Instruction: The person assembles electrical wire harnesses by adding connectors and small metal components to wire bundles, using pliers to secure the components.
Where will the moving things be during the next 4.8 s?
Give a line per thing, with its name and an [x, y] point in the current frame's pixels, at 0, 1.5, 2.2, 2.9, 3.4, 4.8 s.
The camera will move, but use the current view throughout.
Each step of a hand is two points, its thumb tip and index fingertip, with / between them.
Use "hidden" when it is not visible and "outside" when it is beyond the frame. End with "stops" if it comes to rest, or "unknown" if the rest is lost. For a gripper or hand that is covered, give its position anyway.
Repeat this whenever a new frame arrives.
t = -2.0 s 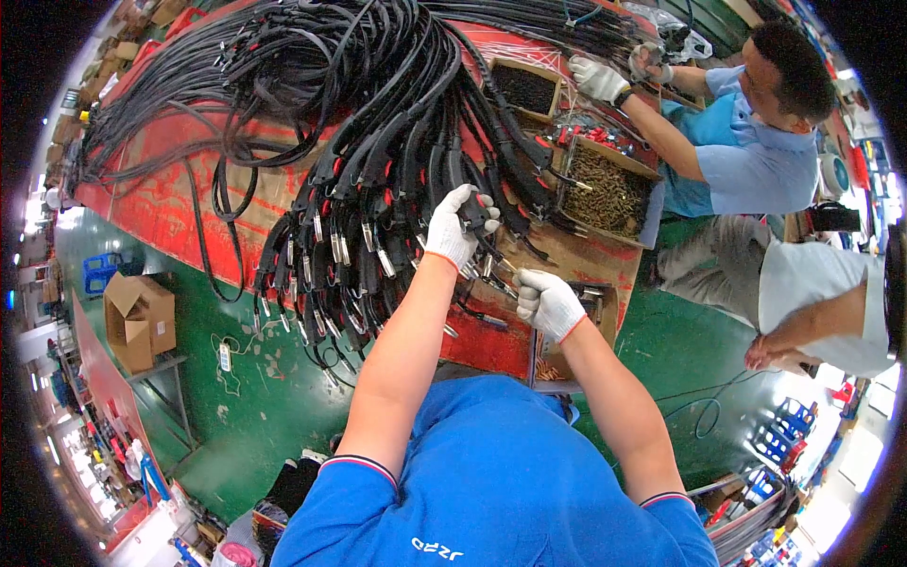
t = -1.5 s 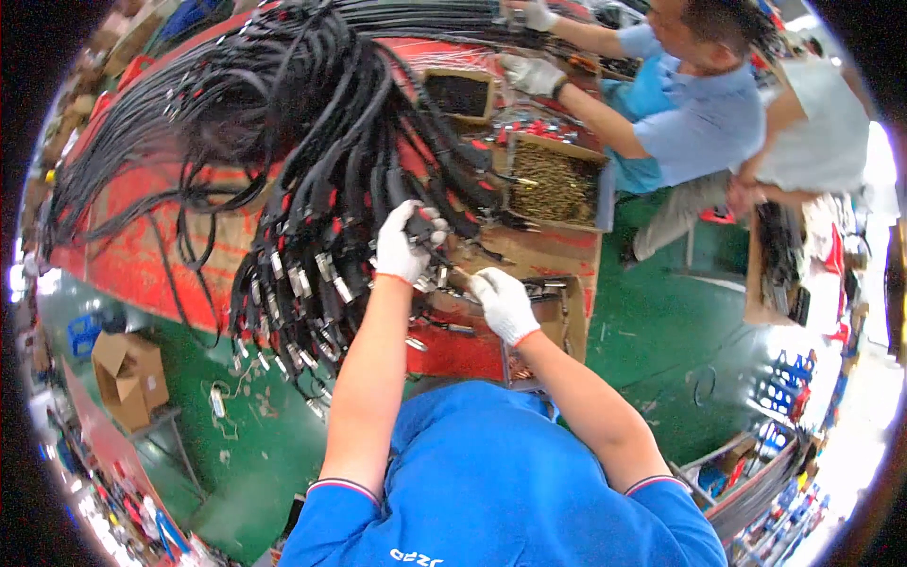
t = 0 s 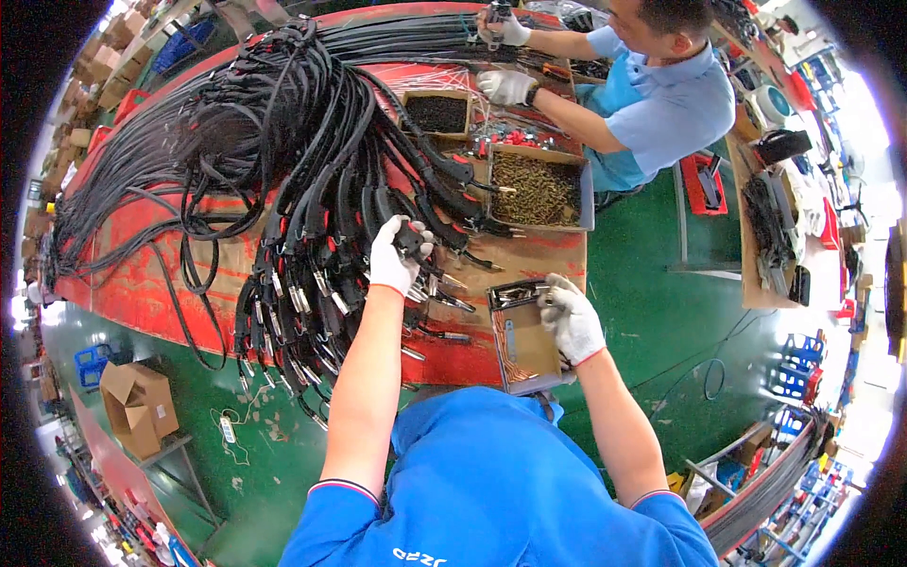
black welding torch with cable: [408, 240] [417, 241] [425, 242] [425, 243] [418, 234] [374, 213]
silver torch nozzle: [544, 291] [459, 283] [464, 276] [461, 273] [450, 265] [417, 245]
left hand: [400, 217]/[409, 219] [408, 215]/[414, 218] [423, 219]/[417, 211] [425, 222]/[417, 212] [420, 211]/[413, 205] [375, 182]/[389, 192]
right hand: [560, 291]/[553, 279] [465, 287]/[468, 276] [465, 282]/[470, 275] [462, 262]/[465, 285] [450, 272]/[462, 269] [523, 251]/[497, 274]

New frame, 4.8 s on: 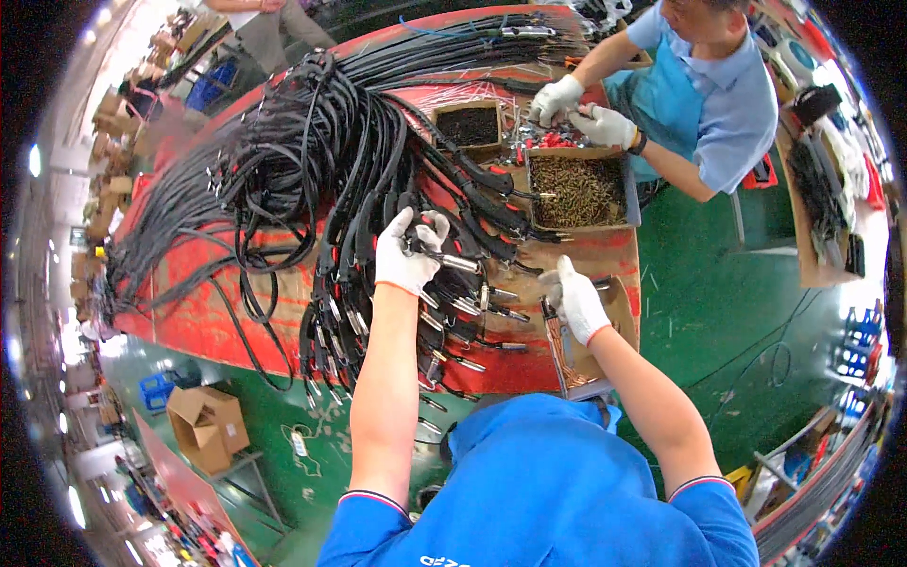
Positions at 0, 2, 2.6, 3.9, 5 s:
black welding torch with cable: hidden [463, 224] [455, 228] [453, 251] [460, 256]
left hand: [411, 208]/[425, 215] [474, 217]/[457, 214] [465, 204]/[446, 200] [450, 230]/[456, 231] [456, 233]/[463, 236]
right hand: [566, 257]/[544, 282] [607, 343]/[603, 344] [612, 351]/[609, 349] [585, 370]/[588, 369] [564, 319]/[563, 310]

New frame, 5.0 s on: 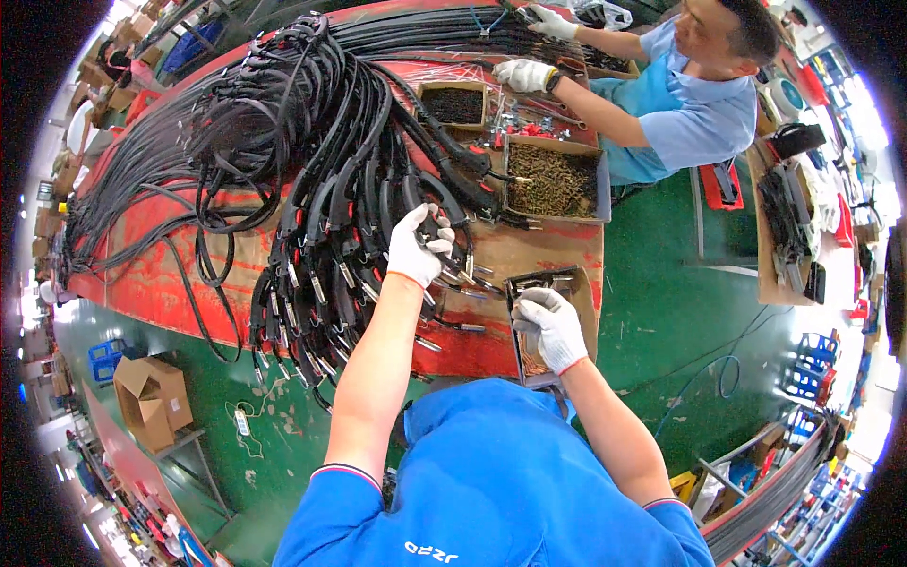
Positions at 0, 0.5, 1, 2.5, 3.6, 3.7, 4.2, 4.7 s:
copper contact tip: [519, 299] [501, 264] [500, 262] [493, 264] [493, 265] stops
right hand: [529, 302]/[528, 294] [516, 269]/[521, 259] [514, 264]/[518, 254] [510, 258]/[510, 243] [514, 260]/[512, 247] [509, 262]/[507, 248] [501, 267]/[502, 254] [504, 265]/[495, 257]

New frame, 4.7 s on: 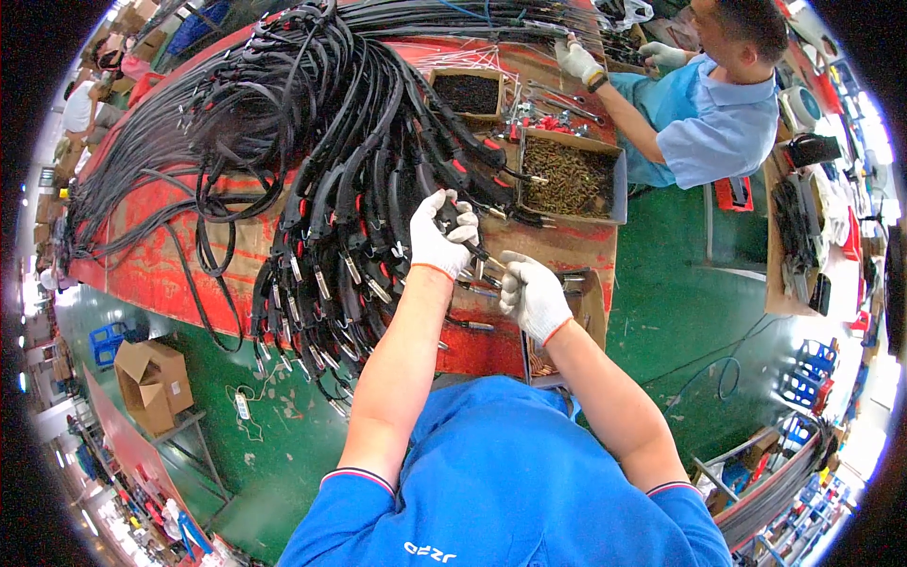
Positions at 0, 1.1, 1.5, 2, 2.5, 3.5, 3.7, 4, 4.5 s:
silver torch nozzle: hidden hidden hidden hidden [595, 306] [506, 274] [501, 271] [500, 269] [496, 265]
small metal tightening tool: [503, 268] [492, 276] [593, 323] hidden hidden hidden hidden hidden hidden
left hand: [446, 192]/[455, 195] [437, 195]/[449, 200] [436, 193]/[446, 198] [437, 193]/[448, 200] [438, 192]/[449, 196] [449, 190]/[454, 195] [448, 190]/[454, 194] [452, 191]/[456, 196] [462, 203]/[457, 193]
right hand: [517, 265]/[508, 256] [508, 283]/[509, 296] [599, 320]/[606, 311] [587, 329]/[587, 324] [611, 302]/[608, 292] [507, 279]/[510, 268] [504, 278]/[508, 267] [501, 273]/[507, 263] [501, 263]/[502, 278]

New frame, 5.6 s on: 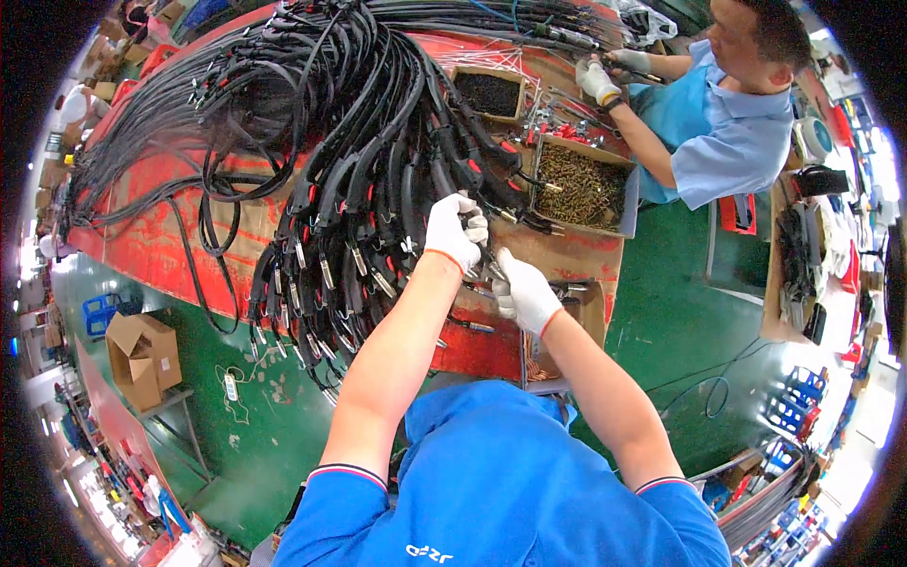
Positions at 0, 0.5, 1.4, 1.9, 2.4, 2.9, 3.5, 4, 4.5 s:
black welding torch with cable: [469, 223] [477, 220] [446, 248] hidden hidden hidden hidden hidden hidden
black welding torch with cable: hidden hidden hidden [445, 167] [450, 165] [439, 161] [432, 168] stops
silver torch nozzle: [497, 265] [505, 263] [466, 276] hidden hidden hidden hidden hidden hidden
left hand: [473, 203]/[468, 199] [485, 204]/[475, 198] [453, 225]/[450, 224] [458, 242]/[433, 242] [455, 154]/[436, 158] [444, 137]/[445, 136] [425, 149]/[433, 148] [416, 143]/[433, 146] [419, 143]/[433, 147]
right hand: [499, 255]/[496, 274] [509, 257]/[510, 265] [514, 281]/[510, 285] [548, 303]/[541, 304] [581, 320]/[572, 323] [575, 334]/[569, 336] [552, 346]/[558, 342] [531, 373]/[542, 368] [535, 367]/[542, 367]

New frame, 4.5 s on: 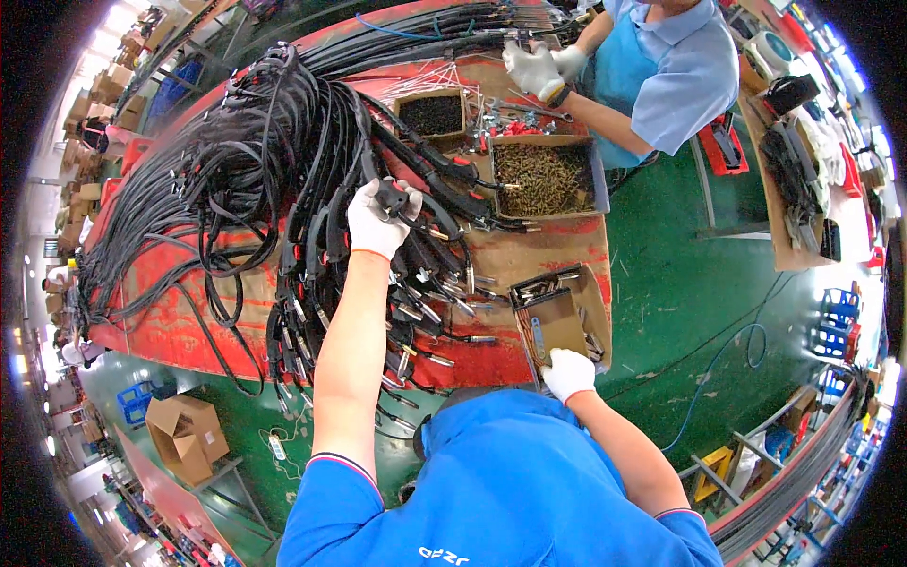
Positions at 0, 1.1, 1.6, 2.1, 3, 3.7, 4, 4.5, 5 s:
black welding torch with cable: [390, 198] [397, 197] [403, 195] [405, 195] [407, 197] [404, 197] [402, 193] [402, 174] [397, 173]
copper contact tip: hidden [505, 265] [472, 229] [471, 231] [474, 236] [473, 237] [469, 232] stops
left hand: [378, 181]/[393, 181] [384, 177]/[398, 176] [392, 172]/[400, 173] [394, 173]/[403, 174] [398, 173]/[406, 175] [396, 172]/[403, 175] [391, 171]/[401, 174] [388, 155]/[401, 155] [392, 151]/[399, 151]
right hand: [550, 366]/[557, 365] [513, 272]/[511, 264] [481, 232]/[483, 232] [478, 231]/[482, 233] [478, 221]/[489, 241] [478, 235]/[477, 250] [475, 226]/[475, 243] [478, 227]/[473, 240] [472, 234]/[477, 228]

